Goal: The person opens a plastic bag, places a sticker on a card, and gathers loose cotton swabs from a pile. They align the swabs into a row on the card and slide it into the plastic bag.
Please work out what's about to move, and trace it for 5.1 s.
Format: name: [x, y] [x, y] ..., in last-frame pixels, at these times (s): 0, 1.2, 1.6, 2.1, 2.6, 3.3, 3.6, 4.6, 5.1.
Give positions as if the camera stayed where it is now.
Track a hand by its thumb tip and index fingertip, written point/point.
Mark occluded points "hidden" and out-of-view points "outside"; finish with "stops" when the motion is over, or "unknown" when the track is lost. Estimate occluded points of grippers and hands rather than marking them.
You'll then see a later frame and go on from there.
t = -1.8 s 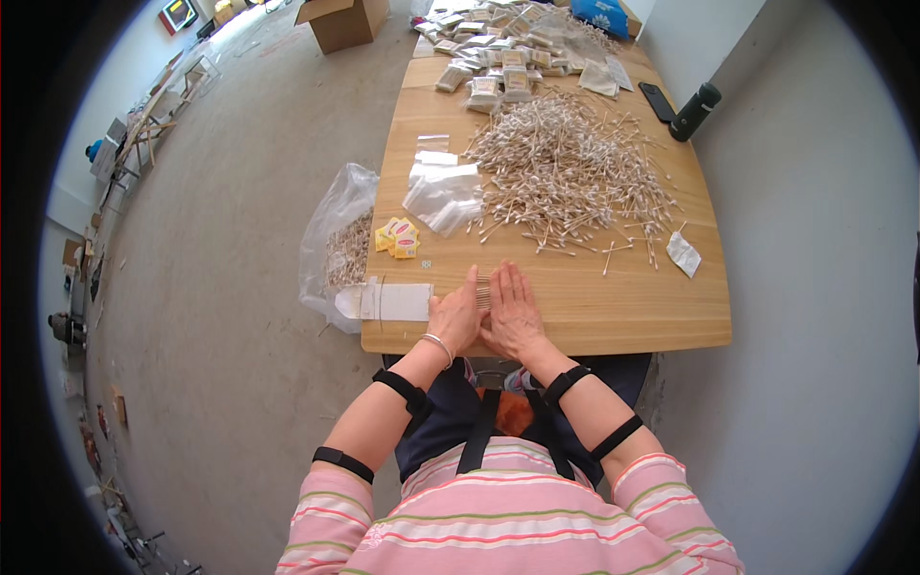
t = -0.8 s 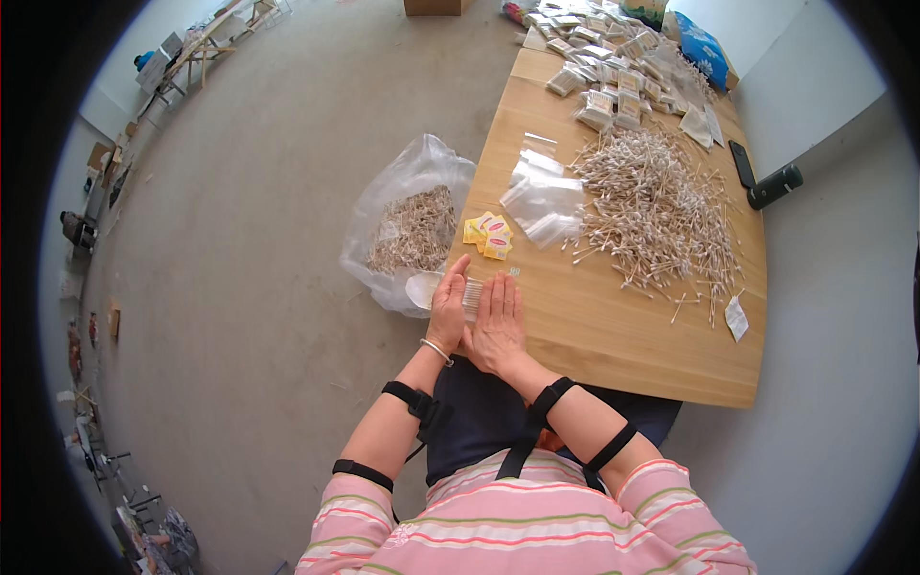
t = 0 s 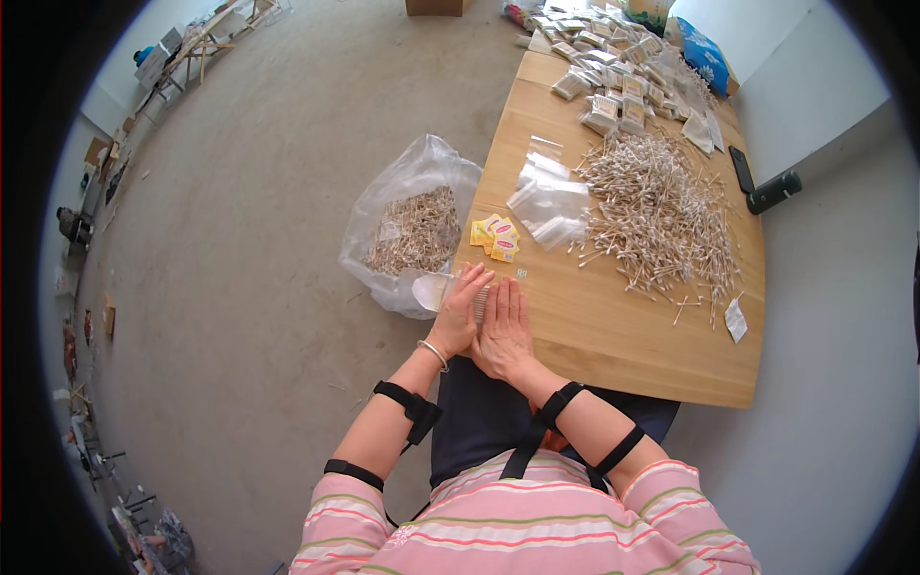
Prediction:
row of cotton swabs: [482, 300] [442, 293] stops
yellow label sticker: hidden hidden hidden hidden [496, 228] [499, 232] [475, 282] [439, 290] [443, 291]
left hand: [468, 304]/[490, 273] [426, 297]/[424, 257] [424, 272]/[429, 276] [461, 269]/[453, 245] [536, 308]/[546, 286] [412, 265]/[402, 260] [427, 266]/[427, 279] [428, 266]/[427, 280] [483, 282]/[480, 264]
right hand: [470, 328]/[496, 284] [427, 321]/[460, 275] [423, 316]/[451, 267] [592, 282]/[612, 261] [599, 293]/[612, 274] [503, 248]/[504, 244] [485, 282]/[489, 289] [448, 289]/[456, 290] [620, 294]/[634, 286]

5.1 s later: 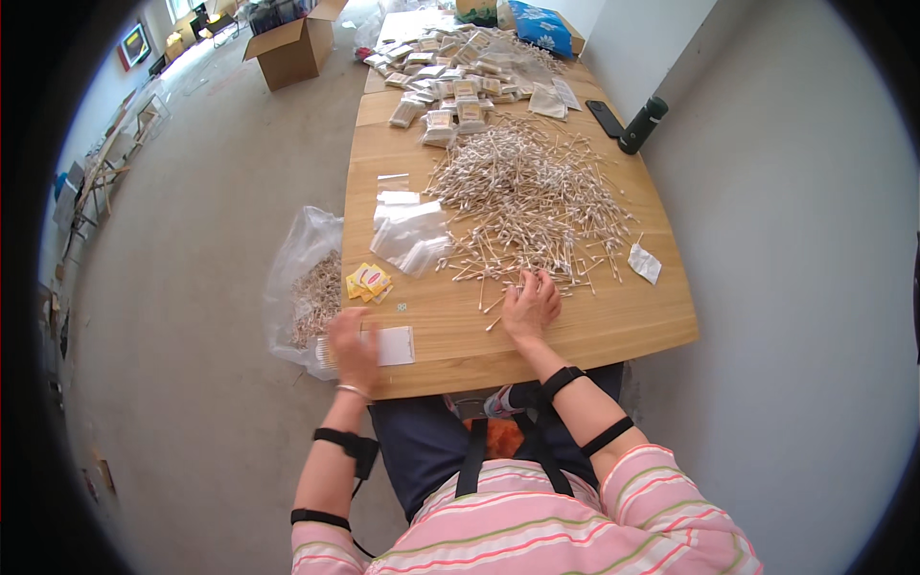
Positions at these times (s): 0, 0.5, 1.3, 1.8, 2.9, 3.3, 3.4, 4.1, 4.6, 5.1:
bunch of cotton swabs: hidden [555, 274] [475, 306] [472, 313] [468, 320] [478, 323] [480, 323] [462, 320] [476, 321] [480, 323]
left hand: [376, 329]/[366, 313] [468, 321]/[466, 306] [459, 314]/[455, 304] [454, 324]/[452, 316] [468, 327]/[460, 309] [470, 329]/[464, 309] [471, 327]/[468, 307] [465, 331]/[458, 297] [469, 331]/[465, 309] [470, 332]/[467, 312]
right hand: [508, 288]/[520, 275] [543, 286]/[546, 267] [498, 311]/[497, 289] [488, 314]/[486, 309] [490, 316]/[482, 307] [525, 312]/[524, 297] [527, 306]/[525, 293] [472, 309]/[468, 303] [504, 292]/[496, 279] [517, 280]/[517, 275]

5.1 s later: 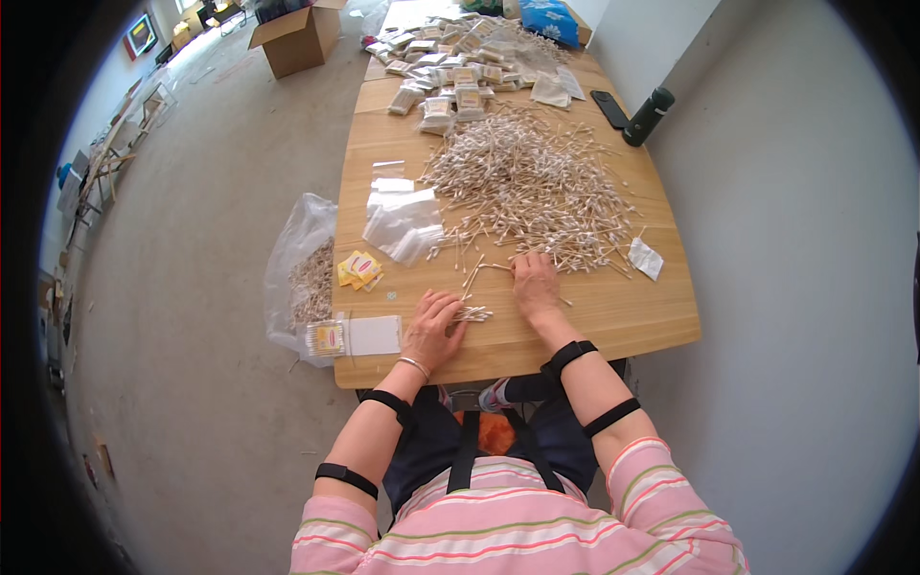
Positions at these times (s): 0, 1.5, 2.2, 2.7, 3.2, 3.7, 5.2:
bunch of cotton swabs: [471, 313] [450, 315] [442, 324] [461, 320] [447, 319] [438, 320] [450, 320]
left hand: [461, 323]/[459, 302] [438, 308]/[424, 279] [422, 296]/[419, 279] [446, 310]/[441, 286] [445, 336]/[422, 281] [411, 316]/[406, 284] [419, 312]/[418, 301]
right hand: [512, 271]/[512, 266] [461, 307]/[464, 292] [443, 339]/[451, 297] [487, 302]/[477, 279] [469, 312]/[465, 294] [459, 311]/[461, 309] [475, 301]/[476, 301]

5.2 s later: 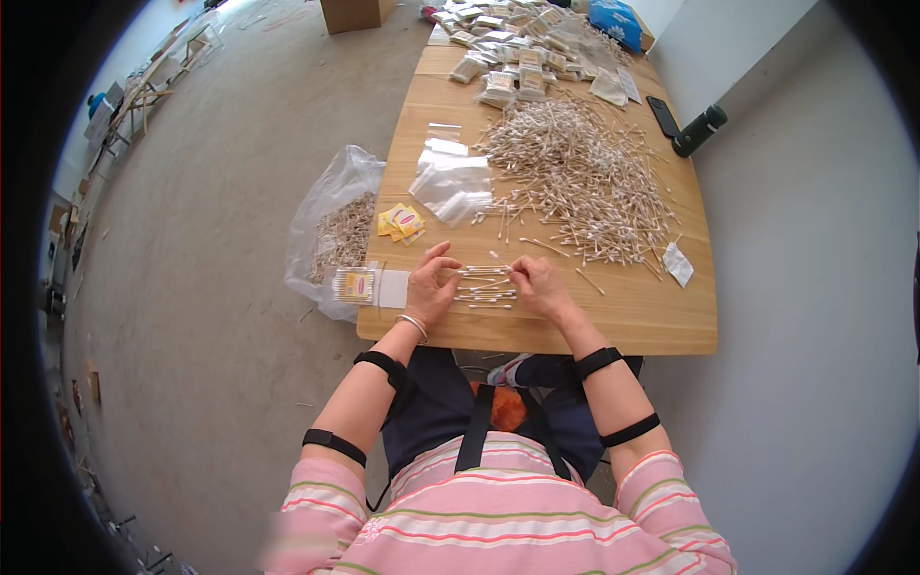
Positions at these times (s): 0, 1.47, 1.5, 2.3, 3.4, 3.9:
left hand: [457, 274]/[457, 262] [460, 305]/[457, 286] [459, 305]/[457, 291] [432, 264]/[418, 229] [484, 288]/[482, 259] [489, 291]/[491, 272]
right hand: [514, 273]/[514, 274] [488, 309]/[495, 271] [485, 312]/[494, 270] [491, 295]/[511, 252] [506, 272]/[504, 268] [507, 264]/[507, 260]

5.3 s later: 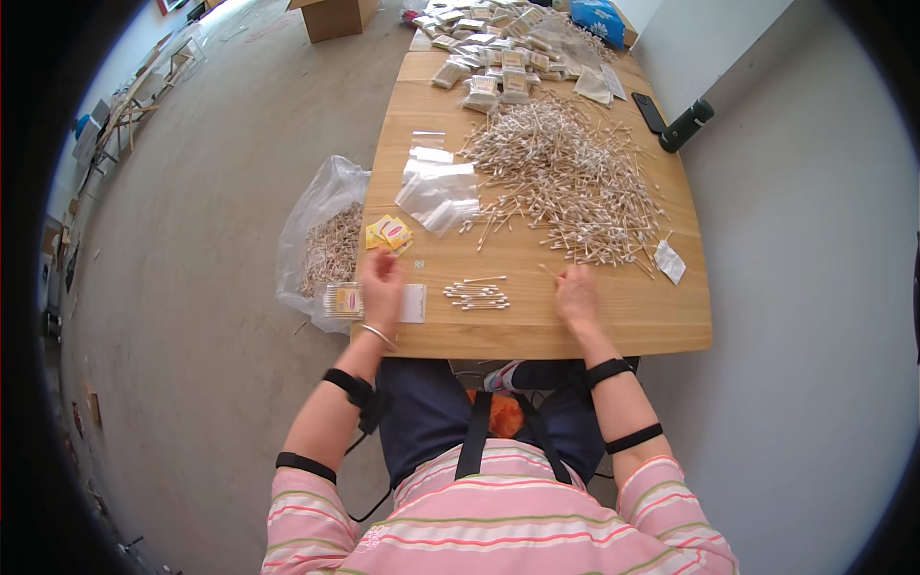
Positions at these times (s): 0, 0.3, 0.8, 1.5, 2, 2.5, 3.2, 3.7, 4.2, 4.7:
left hand: [405, 267]/[388, 251] [477, 310]/[456, 262] [445, 281]/[444, 261] [432, 269]/[437, 252] [440, 273]/[445, 257] [445, 266]/[449, 251] [440, 266]/[449, 252] [459, 279]/[458, 272] [360, 256]/[348, 247] [444, 273]/[448, 256]
right hand: [555, 279]/[559, 277] [490, 272]/[492, 269] [466, 312]/[486, 271] [501, 284]/[517, 253] [483, 304]/[504, 258] [491, 293]/[510, 253] [485, 293]/[485, 291] [484, 289]/[487, 284] [488, 290]/[480, 275] [488, 280]/[489, 256]

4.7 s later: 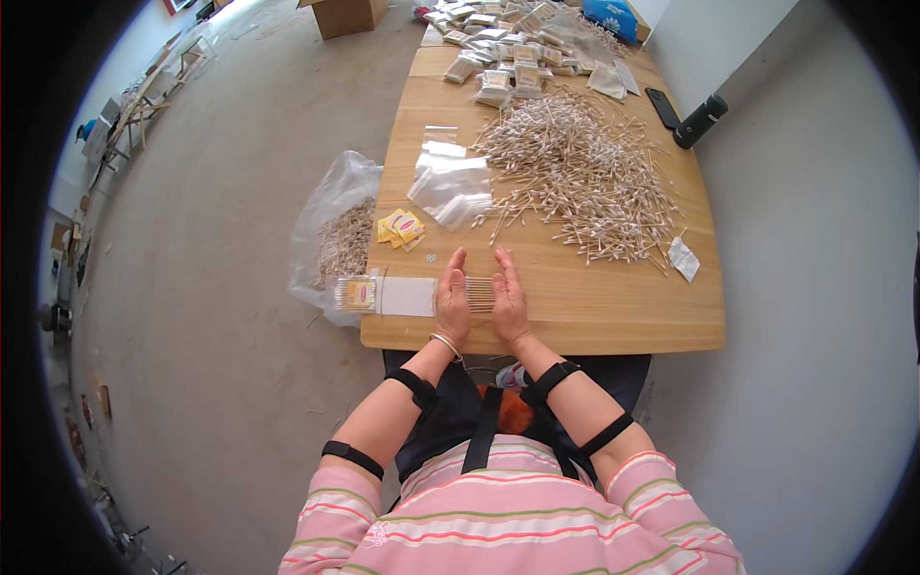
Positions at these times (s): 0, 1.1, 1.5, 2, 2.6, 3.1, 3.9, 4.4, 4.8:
left hand: [454, 268]/[458, 251] [451, 269]/[457, 253] [449, 269]/[451, 251] [451, 268]/[456, 251] [455, 284]/[453, 264] [475, 347]/[470, 308] [481, 342]/[471, 299] [478, 329]/[471, 291] [460, 326]/[470, 290]
right hand: [497, 275]/[500, 251] [540, 253]/[543, 247] [506, 275]/[500, 269] [492, 279]/[501, 251] [459, 331]/[490, 273] unknown

